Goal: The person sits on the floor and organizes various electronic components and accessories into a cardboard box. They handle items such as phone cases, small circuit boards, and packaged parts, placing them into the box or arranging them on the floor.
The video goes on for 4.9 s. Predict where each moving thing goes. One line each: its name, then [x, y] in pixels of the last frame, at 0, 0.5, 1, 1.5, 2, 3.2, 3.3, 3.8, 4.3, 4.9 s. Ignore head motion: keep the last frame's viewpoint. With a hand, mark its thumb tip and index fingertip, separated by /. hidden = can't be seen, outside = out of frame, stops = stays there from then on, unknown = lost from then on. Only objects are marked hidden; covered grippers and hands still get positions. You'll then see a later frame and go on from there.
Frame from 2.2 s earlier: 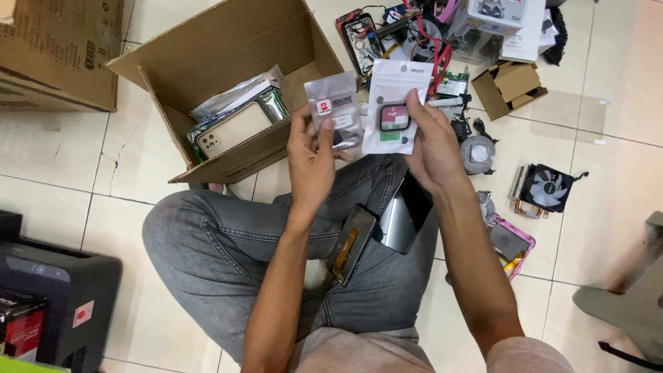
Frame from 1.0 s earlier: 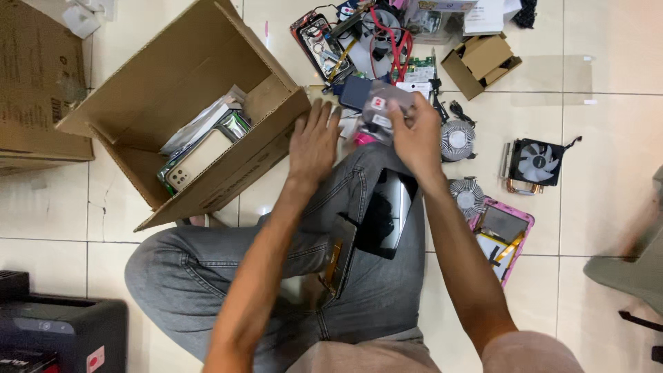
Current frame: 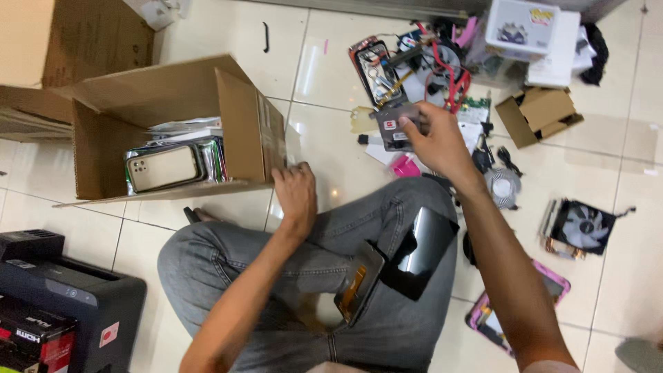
open cardboard box: [171, 133] [220, 146] stops
small silver anti-static bag with red logo: [399, 126] [343, 64] [336, 97] stops
curved black plastic strip: [266, 37] [266, 37] [286, 40] [475, 157] [570, 202] hidden hidden [624, 139] stops
green phone case with black inside: [378, 73] [378, 73] [378, 73] [378, 73] [378, 73] [378, 73] [378, 73] [378, 73] [383, 71] [349, 87]
stripped metal phone frame: [378, 73] [378, 73] [378, 73] [378, 73] [378, 73] hidden hidden hidden [383, 70] [349, 86]
left hand: [312, 181]/[303, 173] [312, 79]/[290, 64] [286, 56]/[284, 47] [454, 173]/[464, 167] [546, 247]/[549, 213] [395, 199]/[396, 184] [387, 209]/[388, 192] [383, 205]/[387, 180] [387, 78]/[365, 70] [341, 89]/[335, 88]
right hand: [402, 123]/[400, 119] [343, 43]/[346, 54] [322, 69]/[325, 58] [464, 167]/[477, 150] [596, 211]/[611, 212] [480, 201]/[485, 189] [480, 215]/[487, 202] [424, 203]/[432, 184] [409, 98]/[403, 70] [374, 88]/[369, 71]

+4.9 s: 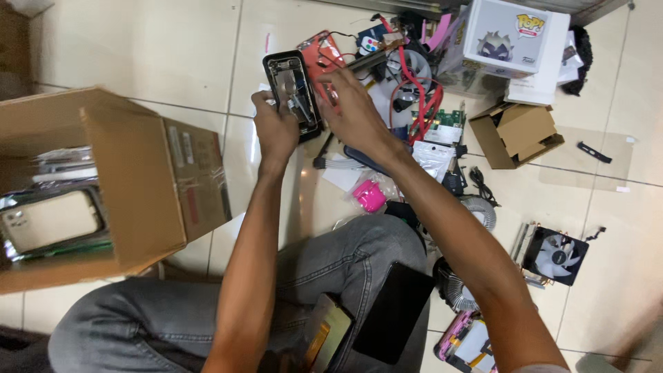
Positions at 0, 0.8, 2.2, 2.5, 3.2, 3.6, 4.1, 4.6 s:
green phone case with black inside: [292, 95] [316, 120] [269, 163] [278, 162] [302, 166] [372, 220] [490, 258] [484, 220]
stripped metal phone frame: [293, 93] [328, 109] [326, 101] [297, 71] [332, 63] stops
left hand: [282, 99]/[275, 97] [328, 143]/[313, 136] [233, 146]/[283, 158] [247, 142]/[290, 159] [300, 213]/[275, 166] [381, 292]/[339, 234] [508, 263]/[499, 227] [515, 212]/[509, 193]
right hand: [320, 103]/[314, 82] [328, 107]/[294, 118] [323, 100]/[322, 113] [265, 71]/[293, 54] [308, 179]/[313, 156] [418, 201]/[386, 179] [517, 304]/[539, 256] [515, 255]/[539, 216]

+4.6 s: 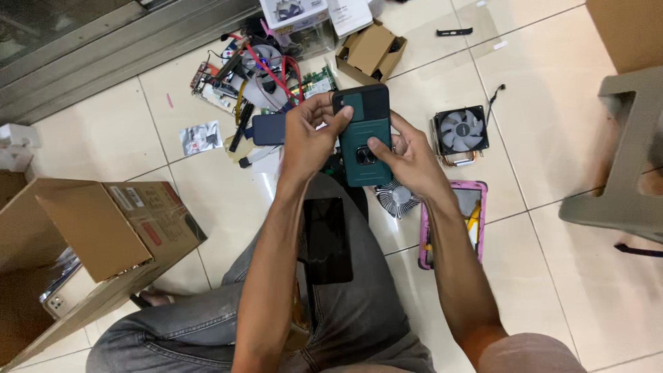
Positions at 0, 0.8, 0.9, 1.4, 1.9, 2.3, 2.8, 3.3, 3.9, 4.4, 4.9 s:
white packet with watch screen protector: [319, 121] [319, 121] [319, 121] [319, 121] [319, 121] [319, 121] [319, 121] [319, 121] [319, 121] [313, 121] [217, 166]
green phone case with black inside: [365, 136] [421, 108] [440, 87] [449, 50] stops
left hand: [353, 114]/[345, 104] [421, 79]/[411, 47] [433, 70]/[404, 36] [303, 115]/[291, 95] [256, 66]/[238, 46] [295, 70]/[295, 58] [389, 117]/[399, 102] [397, 84]/[352, 45] [332, 123]/[316, 87] [314, 137]/[307, 125] [207, 179]/[218, 179]
right hand: [368, 144]/[371, 107] [427, 118]/[438, 81] [446, 92]/[453, 61] [350, 99]/[356, 73] [279, 97]/[275, 87] [336, 77]/[335, 69] [402, 108]/[408, 93] [419, 61]/[438, 43] [363, 89]/[358, 70] [322, 126]/[317, 113] [230, 163]/[234, 155]

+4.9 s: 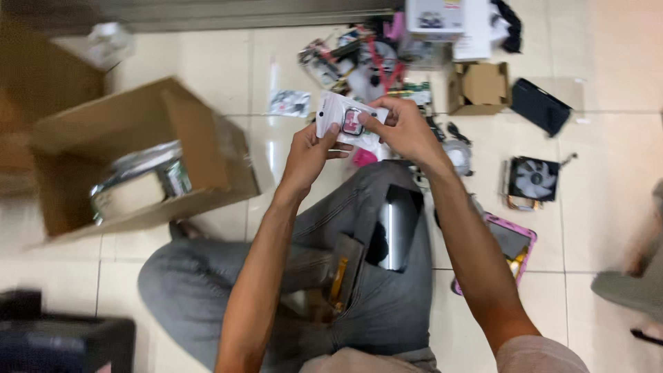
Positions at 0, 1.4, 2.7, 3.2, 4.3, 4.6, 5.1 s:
open cardboard box: [140, 164] [187, 156] stops
white packet with watch screen protector: [350, 121] [202, 142] hidden hidden hidden hidden hidden
stack of white and silver packets: [143, 161] [143, 161] [178, 152] [175, 150] [196, 146] [203, 145] [191, 152]
left hand: [340, 129]/[344, 133] [259, 208]/[262, 199] [181, 163]/[178, 162] [169, 147]/[178, 143] [188, 161]/[177, 155] [191, 151]/[197, 152] [197, 157]/[176, 154]
right hand: [362, 124]/[364, 119] [223, 133]/[227, 137] [195, 143]/[197, 146] [187, 158]/[187, 148] [222, 144]/[226, 141] [239, 145]/[231, 143] [211, 148]/[220, 131]

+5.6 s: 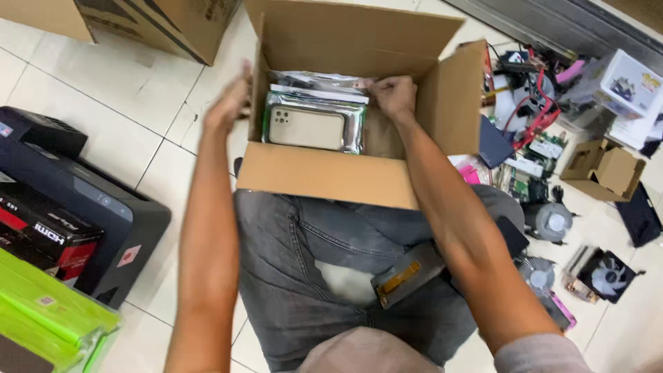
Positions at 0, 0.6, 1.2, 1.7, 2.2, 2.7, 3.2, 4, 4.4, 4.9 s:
stack of white and silver packets: [319, 85] [318, 86] [321, 95] [307, 93] [315, 94] [306, 90] [308, 90] [316, 97] stops
left hand: [241, 56]/[260, 78] [245, 73]/[267, 89] [305, 82]/[302, 81] [287, 94]/[290, 88] [287, 102]/[292, 98] [288, 73]/[295, 68] [305, 110]/[299, 114] [525, 167]/[528, 122] [481, 99]/[463, 75] [498, 69]/[483, 42]
right hand: [359, 80]/[366, 88] [352, 90]/[360, 95] [314, 88]/[314, 90] [306, 97]/[301, 86] [332, 101]/[328, 91] [313, 89]/[304, 84] [331, 115]/[326, 109] [555, 114]/[551, 95] [501, 110]/[494, 96] [500, 80]/[504, 58]

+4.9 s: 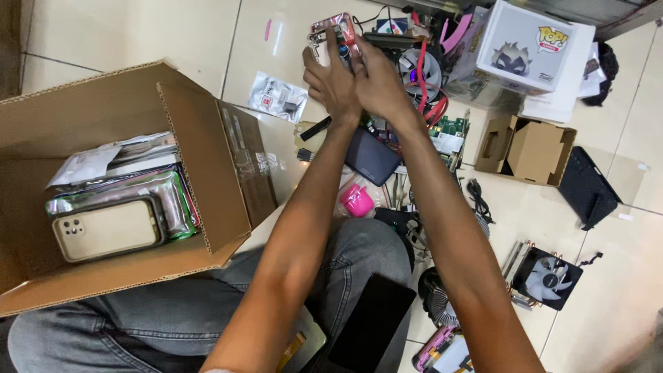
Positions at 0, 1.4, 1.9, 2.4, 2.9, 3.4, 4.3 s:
small silver anti-static bag with red logo: [278, 97] [278, 97] [291, 131] [308, 150] outside [62, 184] hidden
stripped metal phone frame: [331, 50] [296, 72] stops
red phone back cover: [340, 41] [295, 71] stops
stack of white and silver packets: [116, 159] [116, 159] [116, 159] [116, 159] [116, 159] [116, 159] [97, 178]
left hand: [354, 49]/[320, 19] [296, 116]/[255, 93] [299, 136]/[261, 98] [322, 151]/[291, 112] outside [77, 202]/[82, 176] [87, 197]/[90, 169]
right hand: [353, 68]/[353, 34] [319, 103]/[310, 88] [309, 144]/[302, 128] [327, 147]/[330, 119] outside/[29, 238] [98, 165]/[75, 159] [111, 199]/[118, 188]

